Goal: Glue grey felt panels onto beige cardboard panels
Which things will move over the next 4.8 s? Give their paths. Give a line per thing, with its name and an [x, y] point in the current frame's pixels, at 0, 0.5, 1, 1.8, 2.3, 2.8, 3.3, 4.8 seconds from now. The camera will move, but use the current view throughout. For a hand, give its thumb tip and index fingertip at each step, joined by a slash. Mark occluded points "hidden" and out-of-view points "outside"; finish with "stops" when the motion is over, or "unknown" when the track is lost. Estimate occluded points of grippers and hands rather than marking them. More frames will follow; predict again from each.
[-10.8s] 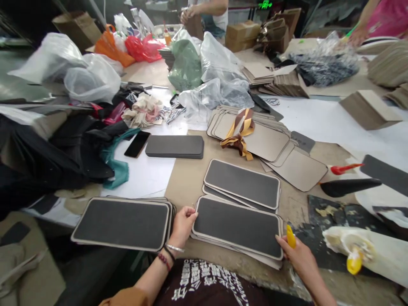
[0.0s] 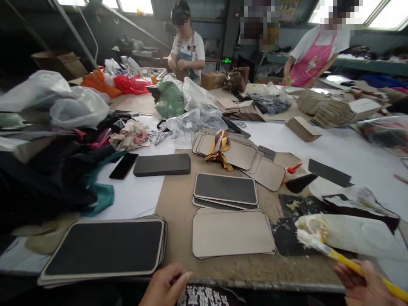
yellow-handled glue brush: [341, 258] [216, 227] [269, 225] [227, 253] [216, 249] [221, 242] [236, 222] [277, 226]
left hand: [192, 269]/[191, 277] [194, 256]/[205, 248] [194, 253]/[206, 248] [195, 254]/[205, 244] [187, 233]/[191, 228] [190, 239]/[191, 242] stops
right hand: [337, 254]/[336, 257] [218, 222]/[218, 224] [269, 220]/[268, 222] [228, 254]/[223, 250] [217, 245]/[218, 246] [218, 236]/[220, 237] [232, 218]/[234, 220] [281, 222]/[279, 224]

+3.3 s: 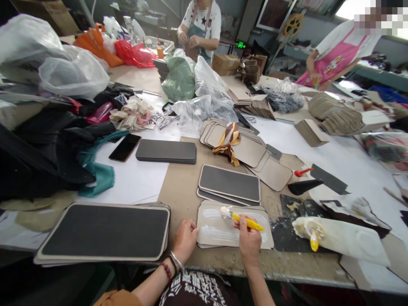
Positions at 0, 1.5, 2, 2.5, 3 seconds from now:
yellow-handled glue brush: [243, 219] [282, 227] [283, 256] [223, 219] [239, 239]
right hand: [241, 215]/[240, 217] [288, 224]/[283, 225] [279, 254]/[275, 253] [228, 216]/[225, 217] [235, 234]/[233, 234]

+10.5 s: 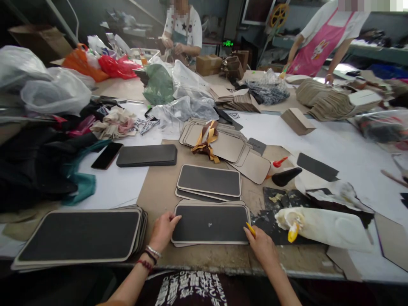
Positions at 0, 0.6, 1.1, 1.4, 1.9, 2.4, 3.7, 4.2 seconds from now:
beige cardboard panel: [212, 204] [212, 204] [212, 204] [212, 204] [212, 204] [212, 204] [211, 222] [205, 219]

